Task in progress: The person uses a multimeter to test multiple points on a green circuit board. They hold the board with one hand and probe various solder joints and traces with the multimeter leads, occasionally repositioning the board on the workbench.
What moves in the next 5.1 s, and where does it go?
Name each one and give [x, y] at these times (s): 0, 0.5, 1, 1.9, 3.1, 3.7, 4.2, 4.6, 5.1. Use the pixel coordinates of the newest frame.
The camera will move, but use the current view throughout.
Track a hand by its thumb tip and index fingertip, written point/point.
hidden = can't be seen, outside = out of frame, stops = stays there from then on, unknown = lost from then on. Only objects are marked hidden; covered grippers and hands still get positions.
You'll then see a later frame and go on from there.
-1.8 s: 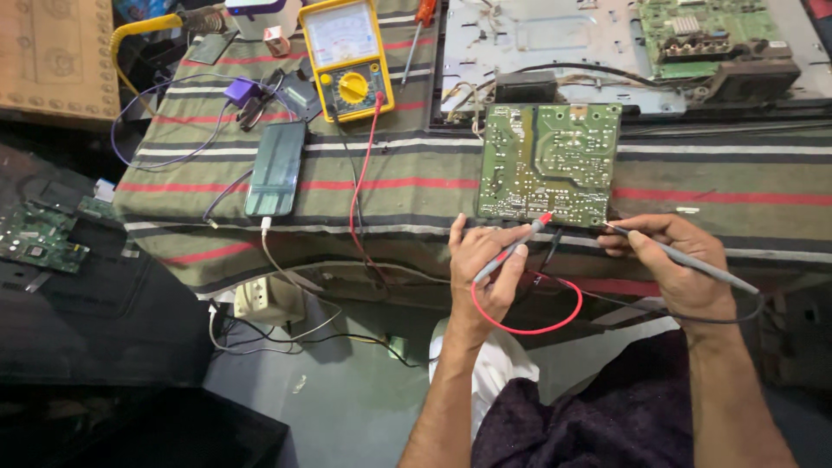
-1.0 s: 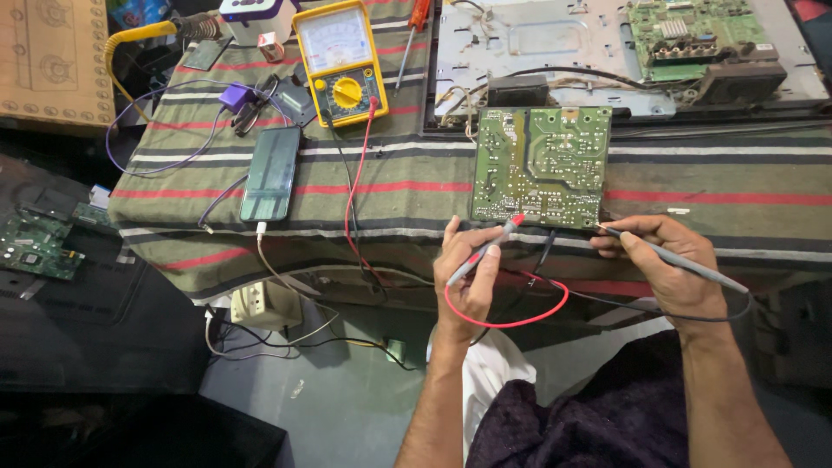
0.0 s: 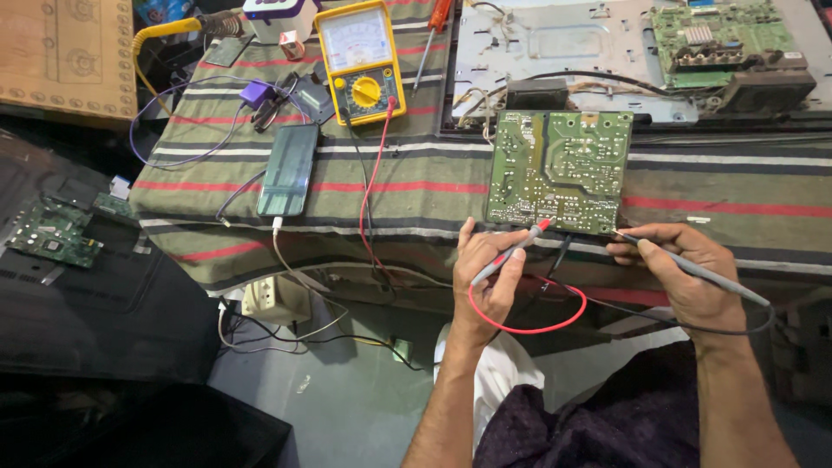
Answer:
red-tipped multimeter probe: [511, 252] [500, 256] [499, 256] [508, 254] [558, 241] [590, 242] [597, 240] stops
black-tipped multimeter probe: [693, 268] [689, 273] [690, 273] [693, 268] [718, 259] stops
left hand: [518, 251]/[523, 238] [510, 258]/[513, 243] [508, 259]/[513, 243] [517, 253]/[522, 239] [567, 245]/[570, 225] [596, 250]/[602, 220] [605, 249]/[610, 223] stops
right hand: [647, 243]/[633, 233] [638, 246]/[626, 236] [637, 245]/[626, 236] [646, 243]/[631, 234] [666, 235]/[653, 224] stops

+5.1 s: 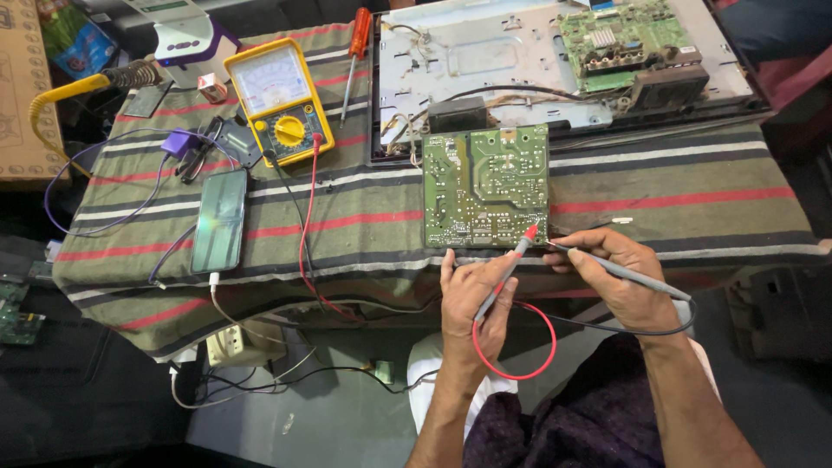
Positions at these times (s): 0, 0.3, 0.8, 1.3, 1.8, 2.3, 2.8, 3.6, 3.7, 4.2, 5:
red-tipped multimeter probe: [506, 274] [507, 275] [508, 274] [490, 282] [490, 282] [492, 279] [492, 280] [501, 277] [498, 277] [496, 277] [482, 285]
left hand: [514, 282]/[513, 255] [517, 284]/[514, 255] [518, 285]/[517, 255] [501, 296]/[502, 264] [500, 293]/[499, 262] [504, 292]/[501, 263] [504, 293]/[501, 264] [509, 286]/[508, 258] [507, 286]/[506, 259] [507, 285]/[505, 259] [492, 296]/[488, 269]
right hand: [575, 254]/[563, 243] [574, 255]/[563, 244] [573, 256]/[562, 245] [559, 261]/[547, 249] [560, 261]/[548, 249] [562, 260]/[549, 248] [562, 260]/[549, 248] [571, 257]/[559, 247] [572, 257]/[560, 247] [571, 258]/[559, 248] [561, 263]/[548, 251]

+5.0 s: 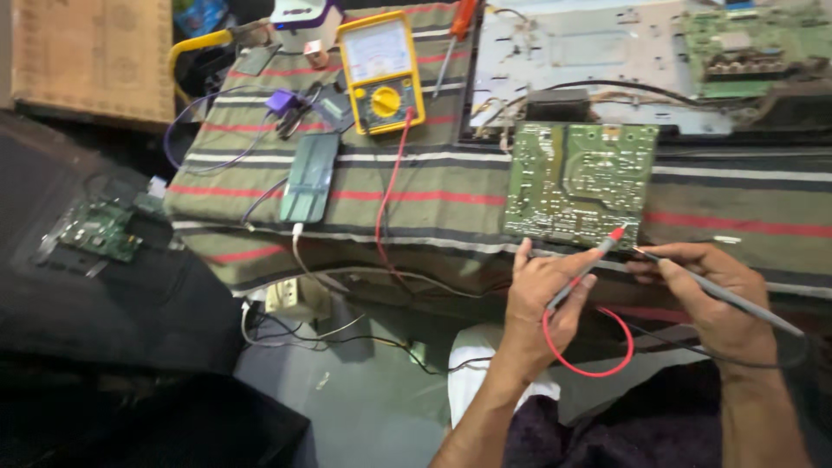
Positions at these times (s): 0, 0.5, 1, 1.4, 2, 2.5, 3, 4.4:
red-tipped multimeter probe: [585, 269] [580, 271] [595, 265] [601, 262] [570, 272] [595, 277] [603, 276] [595, 282]
left hand: [592, 283]/[597, 254] [587, 285]/[593, 253] [601, 275]/[607, 250] [607, 272]/[615, 246] [573, 275]/[578, 254] [605, 282]/[608, 257] [613, 284]/[619, 257] [605, 290]/[611, 263]

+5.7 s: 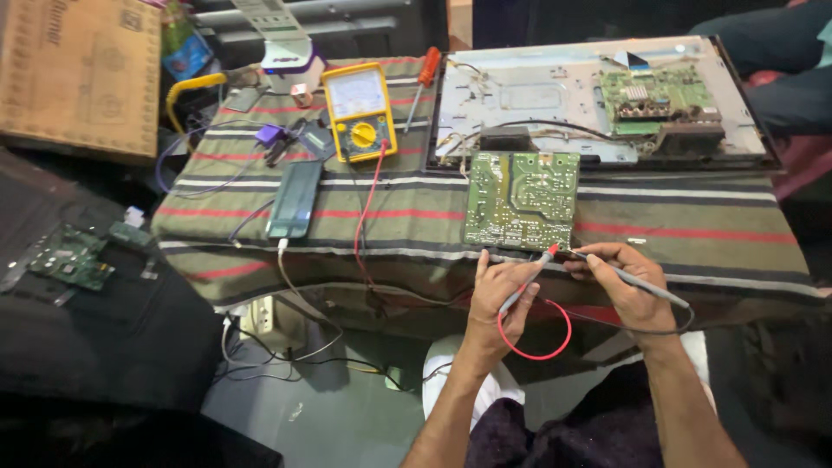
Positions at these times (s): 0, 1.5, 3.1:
red-tipped multimeter probe: [529, 278] [307, 181] [307, 174]
black-tipped multimeter probe: [633, 279] [317, 202] [313, 188]
dark folding eyeglasses: [282, 144] [266, 141] [559, 459]
left hand: [536, 287]/[539, 264] [173, 137]/[153, 121] outside/[525, 452]
right hand: [593, 260]/[583, 251] [180, 157]/[183, 155] [594, 452]/[584, 454]

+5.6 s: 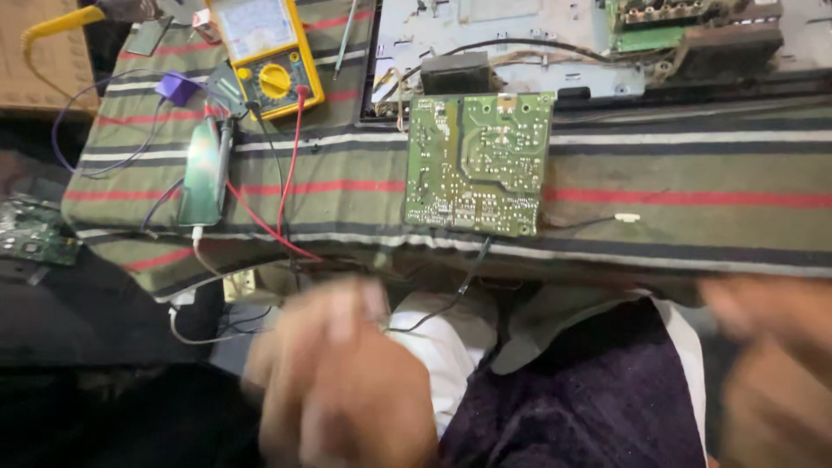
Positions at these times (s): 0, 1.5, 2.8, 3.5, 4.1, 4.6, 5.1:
green circuit board: [478, 164] [461, 166] [452, 130] stops
left hand: [332, 345]/[281, 279] [343, 155]/[345, 125] [361, 159]/[340, 118] [359, 165]/[357, 127] [355, 163]/[346, 125] stops
right hand: [637, 322]/[769, 234] [478, 218]/[494, 127] [479, 195]/[486, 116] [478, 198]/[485, 125] [477, 198]/[483, 130] [475, 199]/[479, 131] [473, 197]/[476, 130]

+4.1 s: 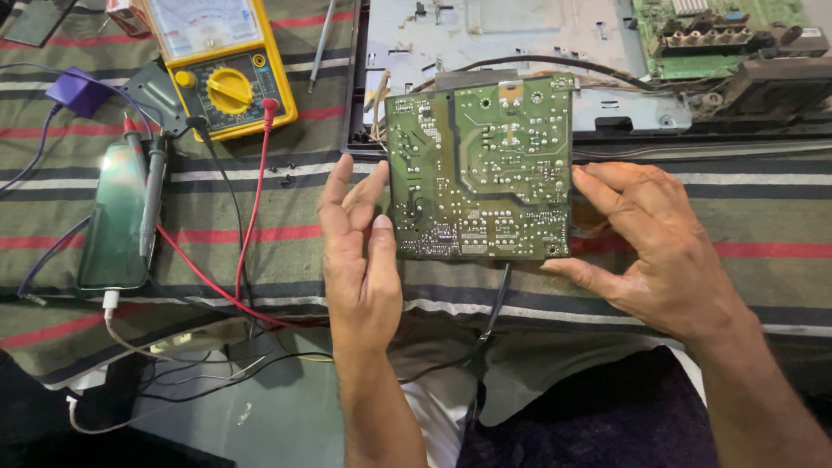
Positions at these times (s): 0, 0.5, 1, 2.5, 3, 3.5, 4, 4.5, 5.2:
green circuit board: [478, 169] [477, 170] [475, 172] [474, 172] [473, 171] [473, 172] [471, 172] [450, 197] [418, 216]
left hand: [380, 224]/[369, 168] [377, 225]/[362, 167] [378, 226]/[364, 169] [377, 223]/[353, 163] [377, 224]/[354, 165] [376, 223]/[345, 162] [375, 222]/[343, 161] [323, 248]/[287, 185] [325, 253]/[300, 202]
right hand: [557, 273]/[575, 180] [555, 274]/[571, 182] [552, 272]/[567, 181] [552, 270]/[564, 182] [551, 274]/[564, 183] [550, 273]/[563, 181] [548, 273]/[562, 184] [538, 278]/[540, 185] [640, 173]/[620, 150]

